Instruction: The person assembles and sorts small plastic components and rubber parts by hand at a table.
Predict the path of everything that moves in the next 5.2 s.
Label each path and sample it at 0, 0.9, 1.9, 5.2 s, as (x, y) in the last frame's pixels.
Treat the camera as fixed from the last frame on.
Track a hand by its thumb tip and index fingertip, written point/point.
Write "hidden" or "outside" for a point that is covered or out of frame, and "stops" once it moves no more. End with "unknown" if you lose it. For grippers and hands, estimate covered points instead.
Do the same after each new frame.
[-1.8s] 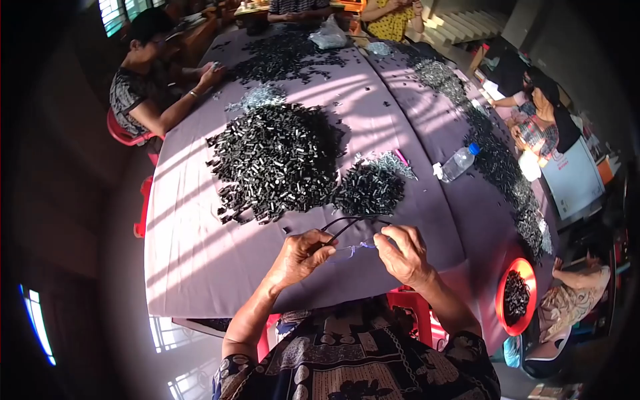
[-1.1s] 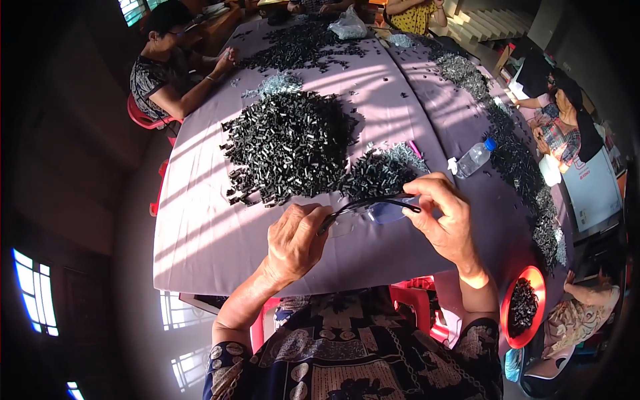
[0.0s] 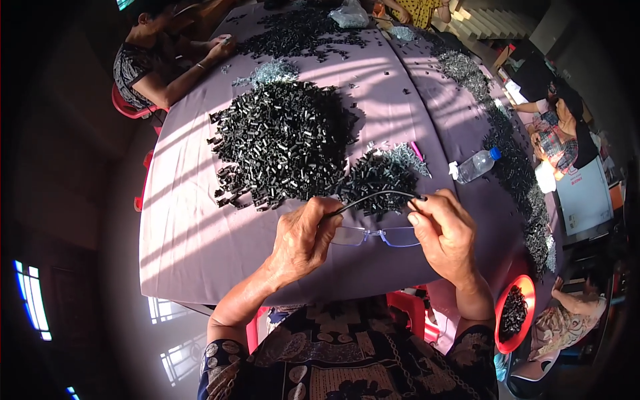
rimless eyeglasses with black arms: (373, 233) (360, 220) (402, 230) hidden
left hand: (345, 233)/(343, 222) (314, 228)/(307, 219) (340, 243)/(334, 237) unknown
right hand: (425, 225)/(428, 215) (432, 223)/(438, 209) (469, 231)/(478, 221) (470, 361)/(501, 347)

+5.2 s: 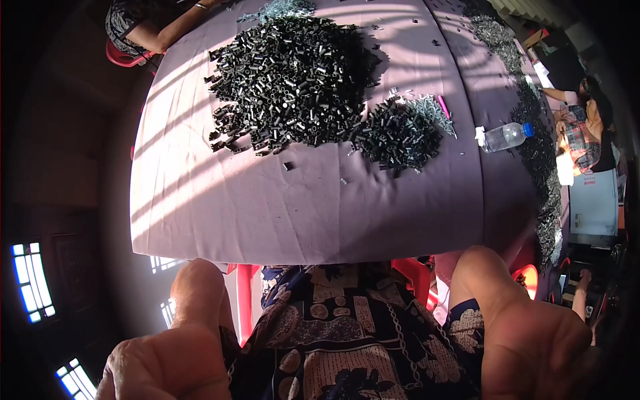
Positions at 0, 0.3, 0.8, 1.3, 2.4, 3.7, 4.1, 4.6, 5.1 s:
small black plastic part: hidden hidden hidden hidden (285, 105) (258, 127) (276, 112) (293, 109) (275, 117)

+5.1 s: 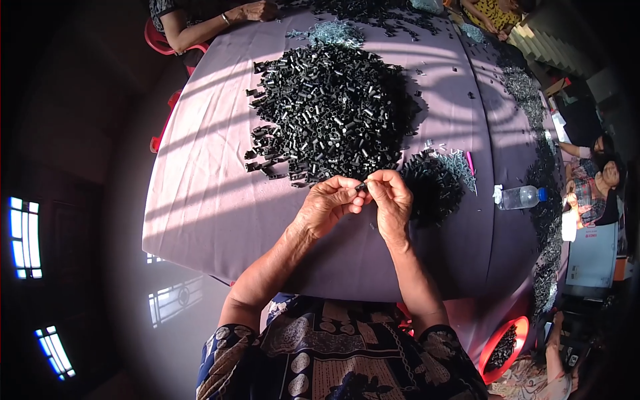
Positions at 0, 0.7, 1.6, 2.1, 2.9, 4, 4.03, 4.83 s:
small black plastic part: (361, 187) (356, 190) (369, 188) (384, 185) (361, 205) hidden hidden hidden
left hand: (360, 198)/(365, 194) (357, 199)/(362, 194) (372, 201)/(374, 197) (387, 198)/(388, 198) (364, 216)/(366, 215) (405, 283)/(405, 280) (404, 285)/(403, 282) (408, 280)/(406, 278)
right hand: (380, 193)/(381, 190) (375, 196)/(376, 191) (384, 195)/(384, 194) (396, 193)/(397, 194) (375, 223)/(374, 215) (422, 231)/(424, 216) (422, 235)/(424, 221) (448, 228)/(448, 223)

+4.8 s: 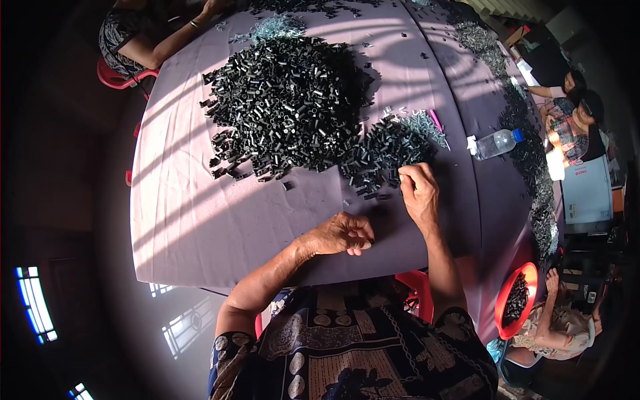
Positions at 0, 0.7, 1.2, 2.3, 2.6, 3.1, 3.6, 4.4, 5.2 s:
small black plastic part: hidden hidden hidden hidden hidden hidden hidden (329, 222) (339, 202)
left hand: (377, 251)/(376, 250) (375, 250)/(374, 249) (378, 250)/(377, 249) (348, 257)/(347, 257) (343, 259)/(341, 258) (349, 264)/(346, 263) (353, 264)/(350, 264) (333, 237)/(334, 236) (342, 215)/(344, 209)
right hand: (412, 188)/(410, 182) (393, 168)/(400, 144) (402, 205)/(402, 185) (355, 186)/(347, 173) (371, 199)/(366, 187) (344, 213)/(333, 203) (365, 167)/(365, 166) (345, 176)/(343, 175) (354, 202)/(352, 200)

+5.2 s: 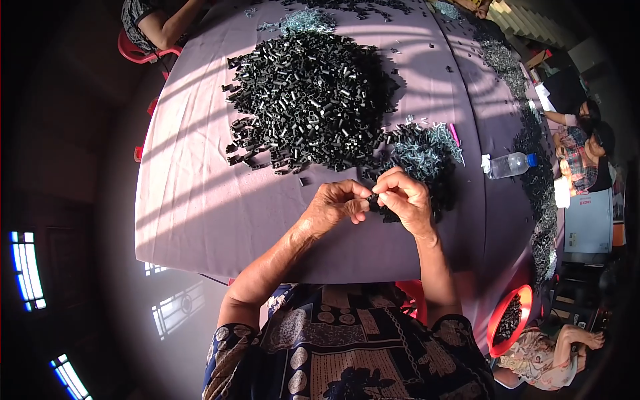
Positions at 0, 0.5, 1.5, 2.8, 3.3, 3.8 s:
small black plastic part: (373, 202) (375, 204) (342, 206) (340, 202) (346, 198) (365, 198)
left hand: (374, 215)/(376, 209) (377, 215)/(378, 210) (347, 215)/(349, 213) (346, 216)/(348, 211) (351, 212)/(351, 209) (364, 207)/(371, 207)
right hand: (388, 204)/(386, 201) (389, 206)/(388, 203) (361, 211)/(354, 203) (355, 205)/(356, 199) (362, 203)/(359, 197) (380, 202)/(380, 197)

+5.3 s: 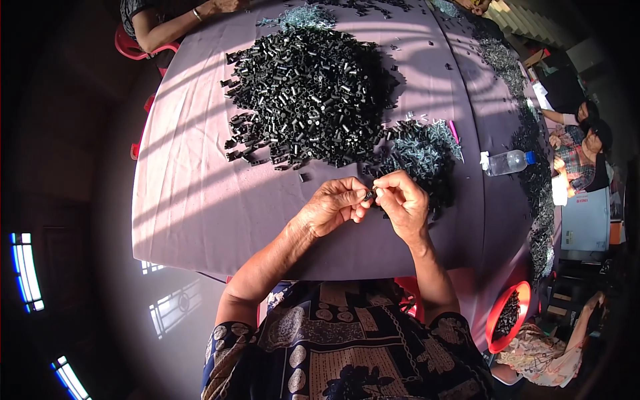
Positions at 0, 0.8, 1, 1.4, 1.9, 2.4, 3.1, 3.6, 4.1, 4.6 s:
small black plastic part: (370, 195) (375, 193) (379, 192) (387, 190) (390, 184) (388, 191) (383, 194) (380, 199) (379, 200) (371, 207)
left hand: (370, 201)/(372, 206) (376, 198)/(376, 204) (379, 197)/(381, 203) (388, 195)/(390, 200) (389, 193)/(391, 198) (390, 203)/(391, 202) (384, 203)/(385, 205) (382, 203)/(386, 206) (381, 201)/(385, 208) (375, 205)/(375, 215)
right hand: (386, 201)/(387, 196) (391, 203)/(390, 197) (396, 204)/(394, 196) (401, 202)/(401, 193) (409, 195)/(406, 186) (403, 199)/(401, 194) (397, 204)/(395, 196) (398, 207)/(396, 199) (397, 208)/(396, 202) (388, 216)/(389, 211)

